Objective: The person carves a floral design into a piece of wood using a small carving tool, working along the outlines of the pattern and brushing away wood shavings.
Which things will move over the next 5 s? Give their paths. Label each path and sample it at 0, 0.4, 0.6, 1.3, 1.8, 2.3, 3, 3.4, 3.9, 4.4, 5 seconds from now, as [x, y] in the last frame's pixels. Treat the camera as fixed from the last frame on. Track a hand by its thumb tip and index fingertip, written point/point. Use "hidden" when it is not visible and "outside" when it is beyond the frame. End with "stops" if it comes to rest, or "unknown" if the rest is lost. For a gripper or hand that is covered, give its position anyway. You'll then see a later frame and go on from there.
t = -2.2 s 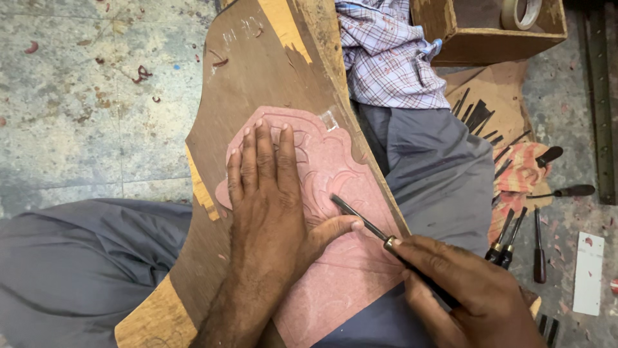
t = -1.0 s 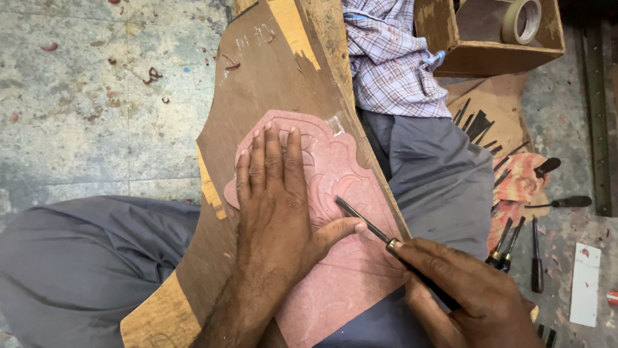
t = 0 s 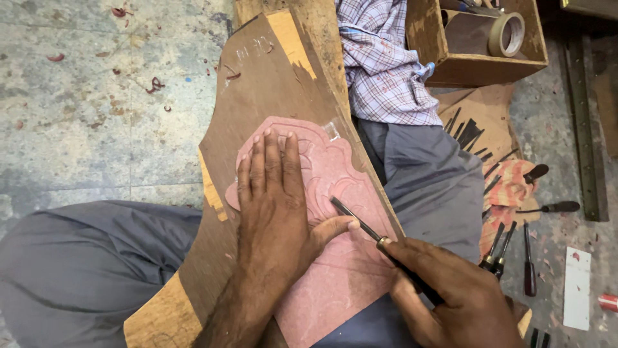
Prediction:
black-handled carving chisel: [384, 245] [384, 240] [384, 235] [386, 236] [386, 234] [389, 227] [394, 196] [411, 195] [409, 225] [381, 241] [369, 238]
left hand: [353, 225]/[287, 135] [354, 221]/[285, 138] [355, 218]/[285, 138] [355, 219]/[285, 137] [356, 221]/[284, 136] [359, 215]/[281, 136] [359, 205]/[279, 131] [330, 192]/[280, 135] [335, 217]/[337, 195] [349, 217]/[337, 204] [361, 243]/[356, 225]
right hand: [393, 281]/[394, 244] [397, 274]/[392, 239] [399, 268]/[392, 235] [397, 268]/[392, 237] [400, 266]/[394, 236] [403, 257]/[397, 227] [404, 210]/[390, 189] [425, 231]/[418, 193] [423, 247]/[406, 214] [388, 246]/[365, 218] [376, 240]/[352, 218]

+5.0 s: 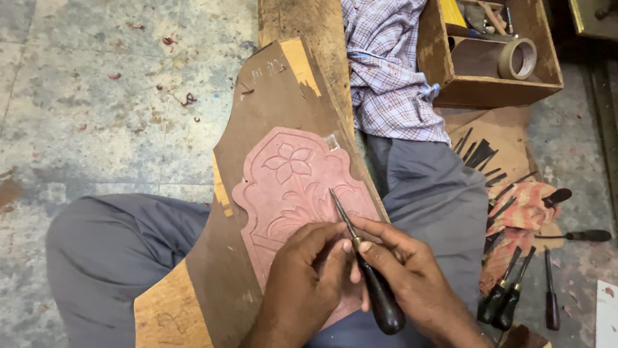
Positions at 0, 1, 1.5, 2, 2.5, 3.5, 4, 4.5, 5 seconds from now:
black-handled carving chisel: [359, 246] [371, 245] [401, 251] [409, 254] [388, 245] [382, 241] [381, 238] [379, 227] [368, 189]
left hand: [345, 246]/[345, 230] [348, 257]/[345, 233] [321, 225]/[325, 195] [320, 226]/[323, 209] [343, 232]/[282, 160] [345, 229]/[274, 156] [345, 227]/[274, 162] [345, 221]/[274, 164] [337, 205]/[273, 162]
right hand: [364, 247]/[346, 225] [377, 241]/[353, 224] [410, 255]/[389, 233] [419, 258]/[399, 235] [400, 273]/[396, 239] [399, 274]/[388, 242] [397, 270]/[387, 237] [399, 250]/[388, 223] [386, 205]/[368, 186]

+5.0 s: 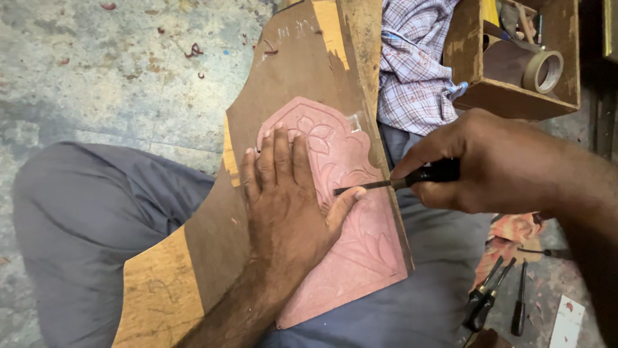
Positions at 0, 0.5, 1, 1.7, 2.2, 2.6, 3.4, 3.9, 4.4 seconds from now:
black-handled carving chisel: [398, 182] [408, 224] [402, 234] [401, 230] [403, 223] [407, 195] [389, 240] [385, 241] [421, 226]
left hand: [360, 194]/[294, 134] [370, 209]/[297, 135] [367, 219]/[303, 139] [367, 212]/[300, 138] [370, 207]/[303, 138] [369, 197]/[300, 135] [358, 259]/[356, 224] [358, 265]/[359, 223] [352, 252]/[352, 222]
right hand: [417, 202]/[397, 178] [429, 258]/[420, 228] [415, 266]/[410, 237] [415, 258]/[411, 231] [412, 244]/[408, 222] [420, 206]/[411, 193] [409, 266]/[394, 235] [401, 263]/[386, 235] [444, 254]/[423, 228]

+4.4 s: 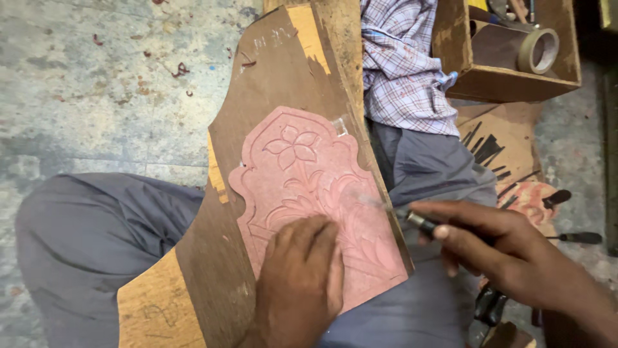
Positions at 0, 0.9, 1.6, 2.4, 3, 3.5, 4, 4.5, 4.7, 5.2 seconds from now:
black-handled carving chisel: [413, 219] [414, 234] [318, 296] [312, 287] [315, 282] [321, 283] [318, 277] [318, 272] [317, 268] [315, 260]
left hand: [340, 254]/[336, 224] [334, 220]/[326, 215] [315, 229]/[310, 236] [316, 230]/[311, 239] [314, 231]/[306, 247] [316, 229]/[314, 241] [314, 228]/[313, 238] [310, 222]/[309, 237] [309, 219]/[308, 234] [304, 215]/[305, 231]
right hand: [439, 246]/[416, 220] [435, 253]/[416, 226] [312, 314]/[316, 272] [307, 304]/[313, 257] [309, 295]/[312, 254] [315, 298]/[314, 256] [316, 293]/[312, 248] [316, 284]/[311, 241] [312, 282]/[310, 241] [310, 270]/[305, 235]

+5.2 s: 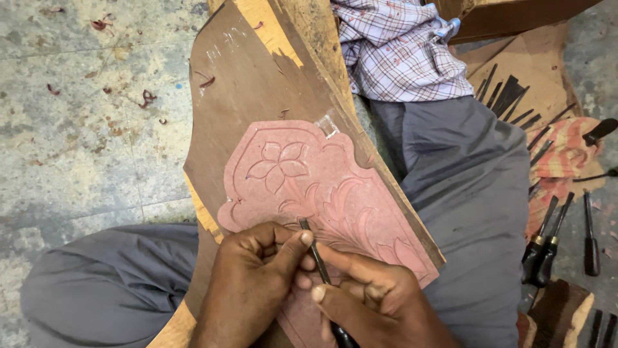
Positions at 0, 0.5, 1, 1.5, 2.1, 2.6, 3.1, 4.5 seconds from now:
black-handled carving chisel: [327, 284] [312, 288] [325, 299] [366, 297] [419, 276] [427, 270] [458, 243] [465, 187]
left hand: [307, 236]/[312, 253] [304, 232]/[308, 250] [313, 237]/[315, 248] [312, 249]/[312, 244] [286, 258]/[298, 227] [327, 218]/[329, 195] [222, 326]/[171, 297] outside/[433, 328]
right hand: [322, 300]/[314, 253] [298, 292]/[293, 252] [316, 300]/[315, 248] [354, 291]/[353, 239] [417, 270]/[407, 229] [425, 265]/[416, 230] [462, 233]/[456, 206] [470, 223]/[462, 161]

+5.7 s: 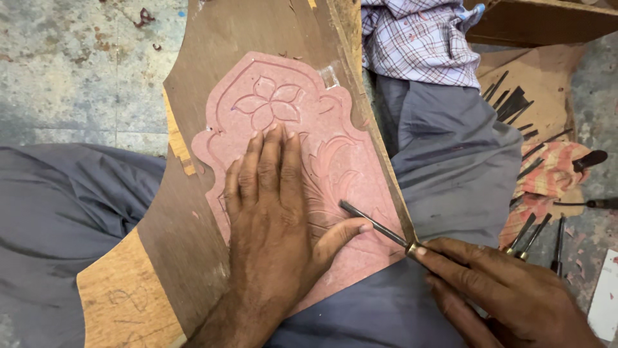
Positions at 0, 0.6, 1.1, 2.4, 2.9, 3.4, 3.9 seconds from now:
black-handled carving chisel: [413, 249] [415, 249] [409, 239] [415, 243] [414, 239] [414, 240] [413, 229]
left hand: [365, 227]/[290, 136] [368, 226]/[287, 136] [363, 219]/[286, 140] [368, 221]/[291, 141] [369, 220]/[291, 142] [370, 221]/[291, 141] [369, 213]/[289, 140]
right hand: [441, 295]/[424, 255] [443, 297]/[429, 257] [438, 285]/[422, 245] [442, 288]/[427, 250] [437, 285]/[427, 247] [441, 286]/[426, 245] [437, 274]/[430, 233]

